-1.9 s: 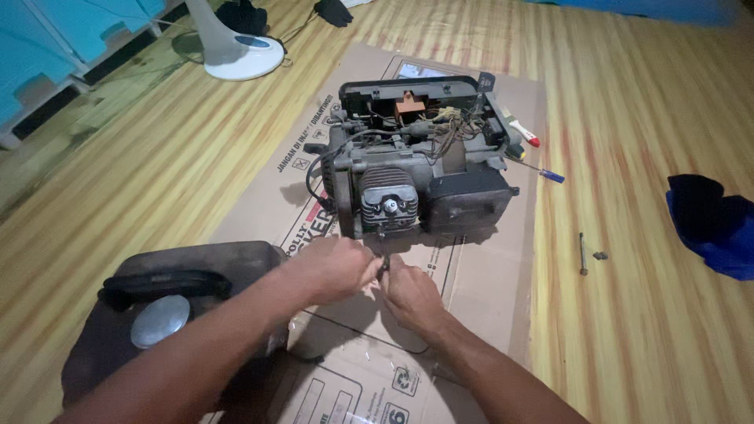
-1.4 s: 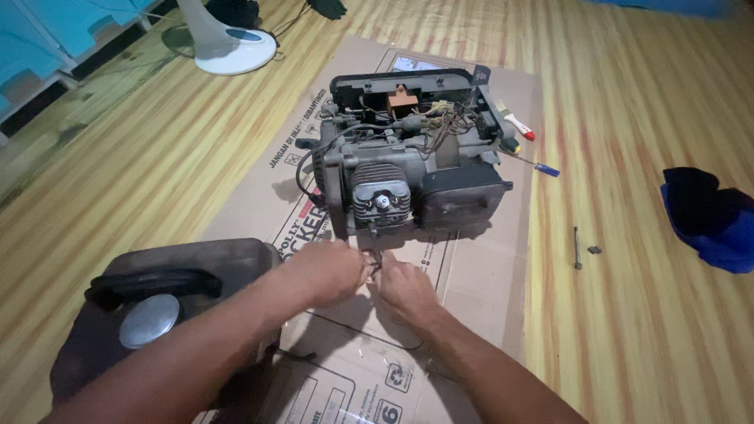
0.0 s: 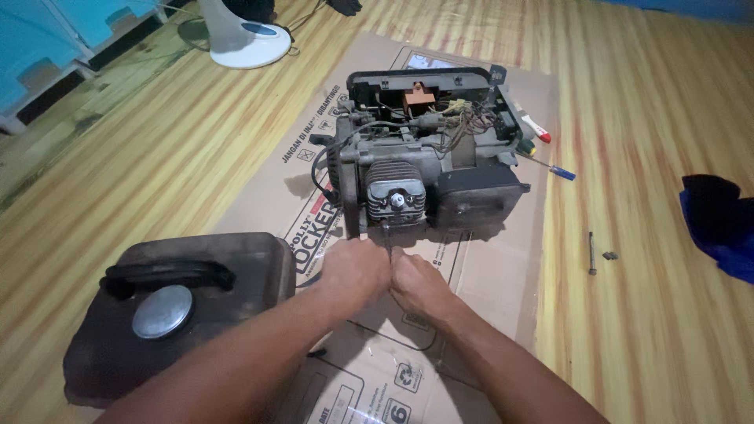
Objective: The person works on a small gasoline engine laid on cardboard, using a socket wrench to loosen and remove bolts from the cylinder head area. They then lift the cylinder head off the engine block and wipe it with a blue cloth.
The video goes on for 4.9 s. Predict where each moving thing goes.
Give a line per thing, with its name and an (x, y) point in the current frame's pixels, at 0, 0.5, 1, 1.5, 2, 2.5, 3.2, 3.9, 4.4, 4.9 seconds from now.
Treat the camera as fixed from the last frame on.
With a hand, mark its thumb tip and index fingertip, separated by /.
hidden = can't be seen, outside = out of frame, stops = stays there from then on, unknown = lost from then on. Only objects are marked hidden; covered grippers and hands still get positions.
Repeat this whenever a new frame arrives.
Y-shaped socket wrench: (390, 250) (382, 264) (363, 263) (398, 263) (393, 259) (388, 267) (388, 265) (388, 272) (393, 265) (384, 266)
left hand: (376, 268)/(371, 273) (380, 276)/(368, 288) (391, 278)/(399, 279) (379, 256)/(386, 263) (400, 244)/(396, 256) (402, 248)/(393, 264) (394, 252)/(389, 260) (390, 256)/(395, 256) (397, 236)/(391, 252) (396, 251)/(386, 261)
right hand: (392, 278)/(397, 265) (398, 268)/(403, 270) (357, 249)/(373, 241) (350, 269)/(365, 261) (386, 276)/(387, 282) (404, 276)/(402, 269) (438, 237)/(437, 245) (387, 283)/(387, 294) (393, 279)/(396, 259) (380, 304)/(375, 271)

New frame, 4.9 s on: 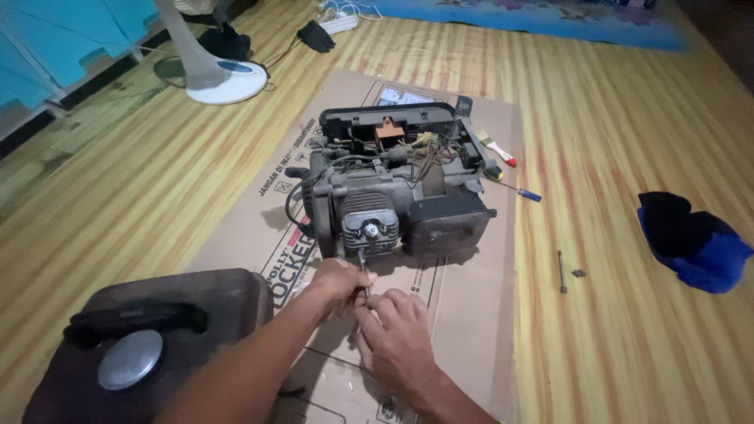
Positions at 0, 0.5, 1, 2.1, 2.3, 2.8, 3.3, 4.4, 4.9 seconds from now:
Y-shaped socket wrench: (364, 294) (369, 292) (366, 298) (364, 288) (355, 293) (360, 305) (350, 312) (363, 297) (358, 296)
left hand: (376, 278)/(367, 289) (369, 271)/(369, 279) (378, 285)/(362, 290) (369, 266)/(363, 276) (368, 271)/(361, 281) (362, 277)/(348, 280) (349, 280)/(345, 287) (365, 278)/(352, 281) (365, 278)/(354, 280)
right hand: (361, 334)/(354, 301) (389, 295)/(389, 293) (384, 306)/(384, 298) (398, 293)/(404, 287) (386, 291)/(389, 296) (375, 265)/(365, 272) (363, 263)/(355, 270) (369, 260)/(364, 269) (371, 260)/(365, 265)

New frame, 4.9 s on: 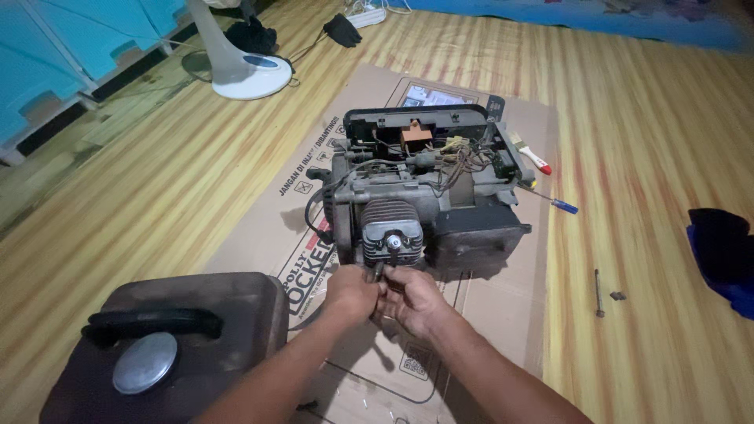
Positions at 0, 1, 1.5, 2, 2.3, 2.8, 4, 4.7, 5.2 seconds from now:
Y-shaped socket wrench: (375, 304) (364, 314) (356, 315) (358, 311) (361, 315) (352, 313) (375, 301) (391, 294) (392, 295)
left hand: (383, 286)/(370, 287) (371, 279)/(376, 292) (367, 281)/(369, 296) (374, 278)/(368, 285) (378, 279)/(370, 292) (365, 287)/(360, 293) (384, 275)/(385, 289) (397, 271)/(401, 284) (409, 277)/(407, 282)
right hand: (390, 267)/(383, 273) (386, 261)/(381, 273) (388, 265)/(380, 272) (391, 264)/(384, 270) (387, 265)/(377, 271) (376, 261)/(382, 274) (396, 259)/(389, 272) (408, 253)/(405, 266) (417, 253)/(410, 260)

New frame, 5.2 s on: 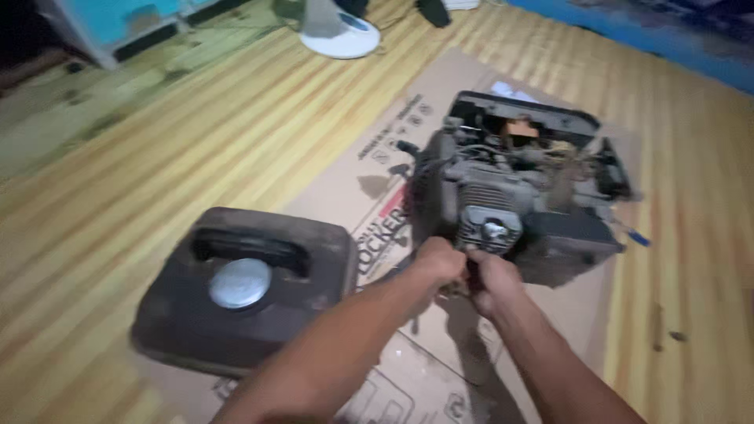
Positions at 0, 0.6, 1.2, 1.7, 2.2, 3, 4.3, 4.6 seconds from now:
Y-shaped socket wrench: (443, 280) (445, 283) (422, 292) (417, 294) (412, 295) (415, 295) (420, 294) (426, 296)
left hand: (465, 267)/(460, 272) (462, 262)/(456, 272) (448, 262)/(453, 274) (441, 261)/(445, 274) (433, 263)/(435, 276) (442, 262)/(435, 272) (451, 269)/(443, 284) (449, 262)/(450, 280)
right hand: (473, 247)/(465, 253) (471, 247)/(462, 251) (465, 249)/(454, 257) (462, 249)/(458, 257) (454, 249)/(449, 258) (470, 252)/(460, 258) (462, 263)/(454, 265) (465, 272)/(459, 275)

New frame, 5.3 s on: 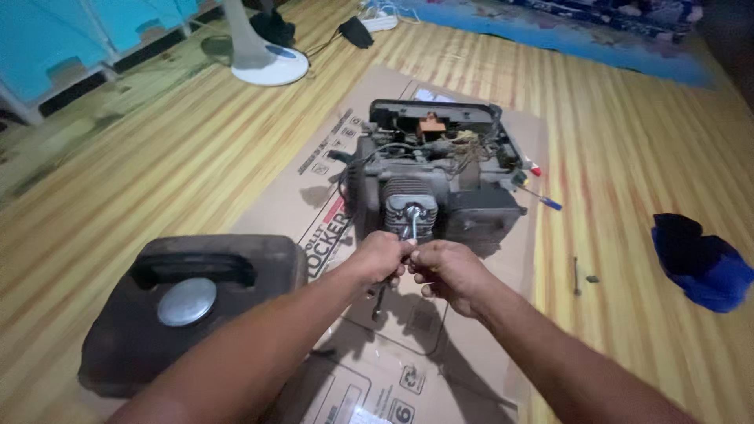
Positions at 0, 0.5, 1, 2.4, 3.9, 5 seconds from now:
Y-shaped socket wrench: (384, 283) (390, 255) (438, 254) (512, 297) (414, 252) (426, 227)
long steel bolt: (415, 228) (432, 194) (469, 200) (560, 270) (586, 274) (586, 274)
left hand: (413, 247)/(410, 265) (426, 231)/(418, 228) (473, 213)/(463, 221) (507, 304)/(504, 295) (410, 228)/(413, 238) (419, 211)/(407, 220)
right hand: (414, 259)/(413, 264) (429, 227)/(433, 233) (464, 233)/(460, 233) (539, 292)/(539, 300) (420, 231)/(416, 248) (429, 217)/(438, 225)

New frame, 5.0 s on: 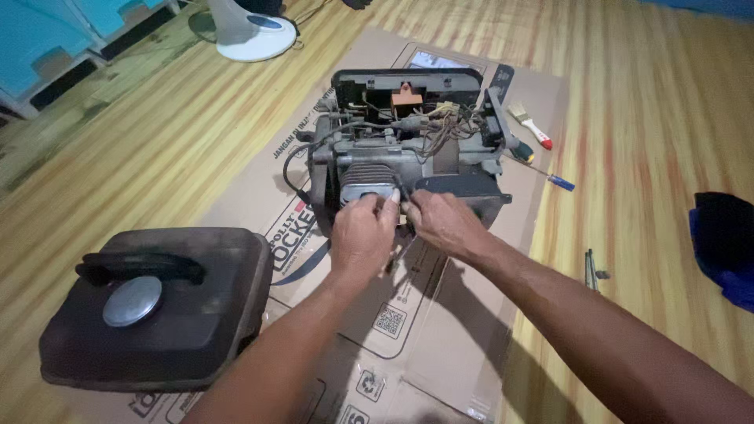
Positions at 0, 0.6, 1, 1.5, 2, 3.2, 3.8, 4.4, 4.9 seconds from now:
Y-shaped socket wrench: (401, 218) (416, 168) (419, 170) (432, 174) hidden (444, 178) stops
left hand: (391, 201)/(381, 210) (413, 207)/(387, 187) (410, 213)/(389, 194) (402, 211)/(331, 187) (414, 216)/(333, 197) (367, 212)/(345, 192) (367, 185)/(364, 206) (364, 180)/(374, 197) (361, 182)/(367, 213)
right hand: (408, 205)/(421, 213) (423, 168)/(419, 168) (420, 172)/(422, 166) (410, 174)/(419, 171) (394, 150)/(396, 146) (390, 192)/(401, 182) (398, 192)/(397, 220) (390, 186)/(377, 202) (386, 191)/(382, 206)

